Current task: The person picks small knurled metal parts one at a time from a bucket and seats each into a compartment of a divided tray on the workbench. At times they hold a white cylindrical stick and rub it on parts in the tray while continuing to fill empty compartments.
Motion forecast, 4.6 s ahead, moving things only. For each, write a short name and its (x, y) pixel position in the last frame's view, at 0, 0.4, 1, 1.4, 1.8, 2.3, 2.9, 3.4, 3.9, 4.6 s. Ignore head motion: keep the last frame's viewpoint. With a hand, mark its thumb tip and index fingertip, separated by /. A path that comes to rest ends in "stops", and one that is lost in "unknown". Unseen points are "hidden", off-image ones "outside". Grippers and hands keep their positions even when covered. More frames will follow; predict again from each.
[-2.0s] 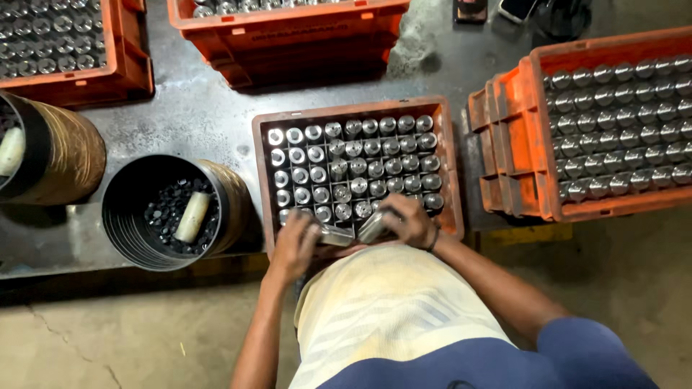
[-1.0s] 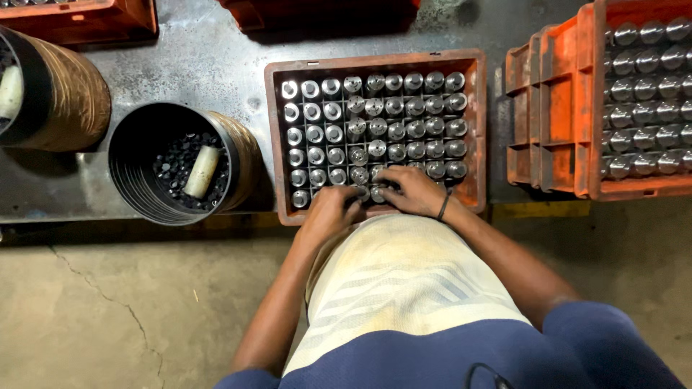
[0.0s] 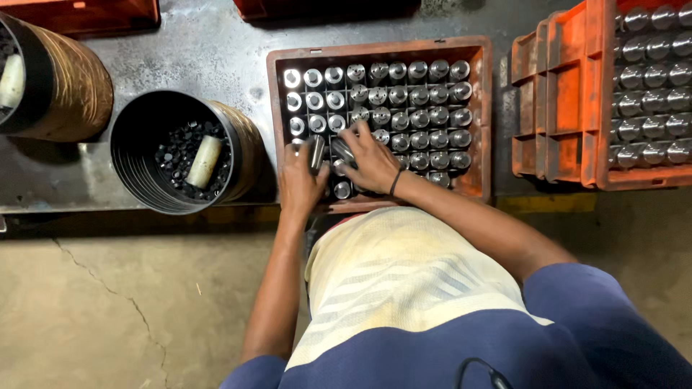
shiny metal cylinder: hidden hidden (309, 177) (320, 171) (320, 168) (320, 168) (320, 168) hidden hidden hidden
shiny metal cylinder: hidden hidden hidden hidden hidden (297, 195) (321, 189) hidden hidden hidden
shiny metal cylinder: hidden hidden hidden hidden hidden (354, 177) (345, 189) stops
left hand: (325, 164)/(310, 139) (322, 168)/(314, 152) (310, 170)/(299, 161) (326, 184)/(319, 167) (331, 194)/(315, 191) (284, 181)/(285, 178) (319, 187)/(315, 175) (330, 177)/(322, 178) (325, 189)/(320, 184) (332, 192)/(325, 184)
right hand: (344, 165)/(343, 136) (349, 167)/(339, 148) (341, 157)/(341, 152) (347, 182)/(341, 160) (341, 197)/(341, 183) (349, 156)/(338, 154) (370, 169)/(365, 157) (438, 187)/(439, 161) (443, 195)/(436, 177) (450, 197)/(438, 169)

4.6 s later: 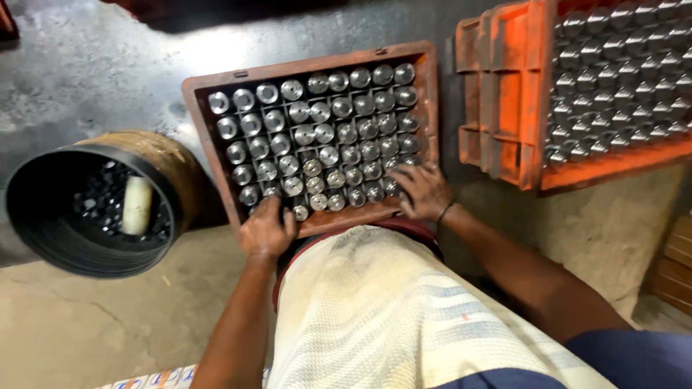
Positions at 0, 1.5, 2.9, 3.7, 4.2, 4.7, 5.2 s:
shiny metal cylinder: hidden hidden hidden hidden hidden (338, 191) (352, 184)
shiny metal cylinder: hidden hidden hidden hidden hidden (390, 183) (372, 169)
left hand: (287, 209)/(279, 201) (283, 207)/(275, 202) (278, 197)/(267, 202) (282, 189)/(271, 189) (354, 180)/(338, 171) (344, 183)/(332, 168) (359, 188)/(356, 175)
right hand: (404, 196)/(391, 171) (403, 193)/(388, 174) (397, 191)/(394, 181) (397, 185)/(395, 178) (371, 179)/(380, 164) (396, 151)/(381, 160) (378, 190)/(368, 154)

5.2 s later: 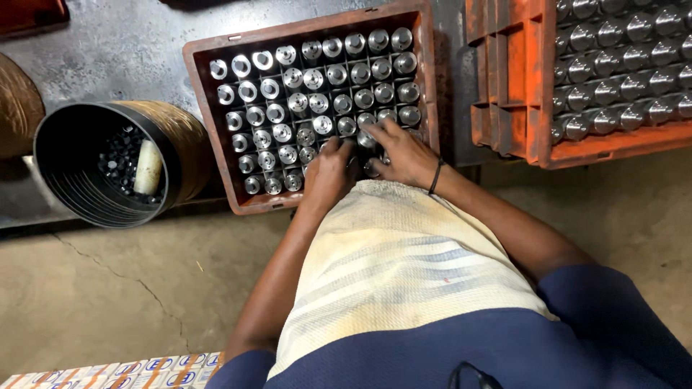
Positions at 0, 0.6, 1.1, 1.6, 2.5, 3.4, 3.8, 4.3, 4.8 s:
shiny metal cylinder: hidden hidden (337, 135) (349, 114) hidden hidden hidden hidden hidden
shiny metal cylinder: hidden hidden (377, 128) (369, 117) hidden hidden hidden hidden hidden
left hand: (355, 162)/(352, 147) (352, 129)/(339, 122) (353, 141)/(330, 120) (351, 137)/(339, 96) (317, 94)/(310, 88) (340, 86)/(320, 66) (314, 66)/(307, 62) (340, 87)/(327, 65) (332, 65)/(317, 26)
right hand: (375, 164)/(365, 126) (363, 128)/(376, 119) (371, 147)/(373, 117) (378, 122)/(374, 100) (370, 93)/(378, 87) (358, 82)/(369, 59) (373, 55)/(376, 53) (360, 76)/(362, 53) (347, 50)/(363, 27)

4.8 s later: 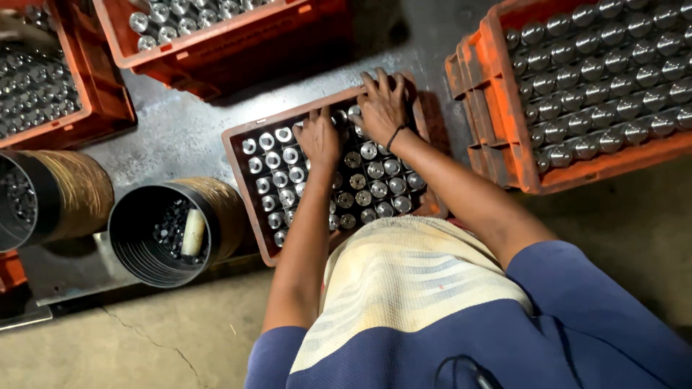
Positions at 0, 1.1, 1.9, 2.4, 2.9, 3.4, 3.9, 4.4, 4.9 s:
left hand: (340, 131)/(326, 103) (344, 142)/(330, 117) (368, 107)/(364, 97) (367, 112)/(357, 101) (381, 123)/(374, 99) (388, 129)/(370, 126) (361, 121)/(359, 120) (384, 142)/(380, 123) (394, 149)/(376, 137)
right hand: (352, 117)/(363, 98) (360, 133)/(361, 104) (386, 113)/(397, 93) (393, 100)/(400, 80) (392, 119)/(392, 101) (394, 136)/(402, 109) (409, 115)/(418, 97) (399, 132)/(397, 119) (402, 149)/(410, 119)

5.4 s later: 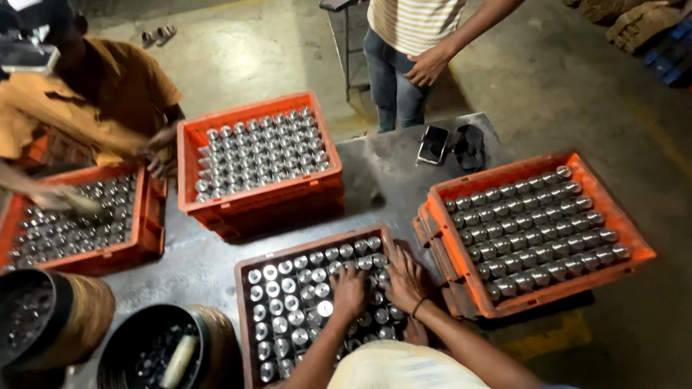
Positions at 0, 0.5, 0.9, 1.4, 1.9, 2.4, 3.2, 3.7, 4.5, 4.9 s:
shiny metal cylinder: hidden (396, 294) (386, 274) hidden hidden hidden hidden hidden hidden hidden
shiny metal cylinder: hidden hidden hidden hidden hidden hidden (365, 310) (379, 310) hidden hidden
shiny metal cylinder: hidden hidden hidden hidden hidden hidden (408, 310) (394, 310) hidden hidden
left hand: (372, 285)/(365, 270) (379, 288)/(351, 271) (378, 294)/(375, 275) (377, 295)/(374, 289) (381, 297)/(363, 289) (379, 311)/(384, 298) (377, 303)/(361, 285) (385, 328)/(391, 312) (392, 330)/(386, 321) (387, 326)/(393, 315)
right hand: (382, 283)/(385, 264) (378, 276)/(385, 258) (388, 286)/(383, 272) (389, 299)/(396, 284) (397, 294)/(397, 283) (396, 304)/(393, 295) (419, 288)/(403, 291) (397, 323)/(392, 312) (407, 316)/(398, 301) (407, 333)/(409, 322)

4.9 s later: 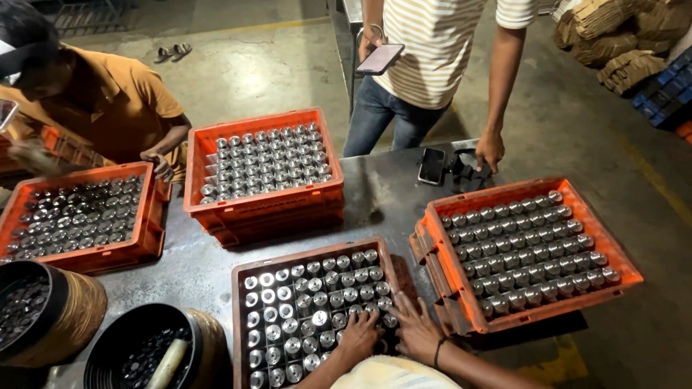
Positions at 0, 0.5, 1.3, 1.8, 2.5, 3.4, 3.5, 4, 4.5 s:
brown-orange divided tray: (319, 320) (319, 320) (319, 320) (319, 320) (319, 320) (315, 313) (316, 315) (312, 307) (312, 307)
left hand: (380, 340)/(387, 330) (367, 337)/(381, 319) (347, 345)/(346, 337) (342, 364)/(332, 365) (335, 363)/(335, 352) (260, 387)/(265, 381) (264, 386)/(269, 382) (271, 371)/(274, 369) (247, 365)/(237, 352)
right hand: (399, 349)/(402, 338) (400, 323)/(396, 304) (402, 339)/(399, 331) (364, 363)/(378, 355) (369, 354)/(364, 343) (338, 340)/(339, 337) (335, 341)/(336, 338) (339, 337)/(341, 334) (285, 385)/(271, 360)

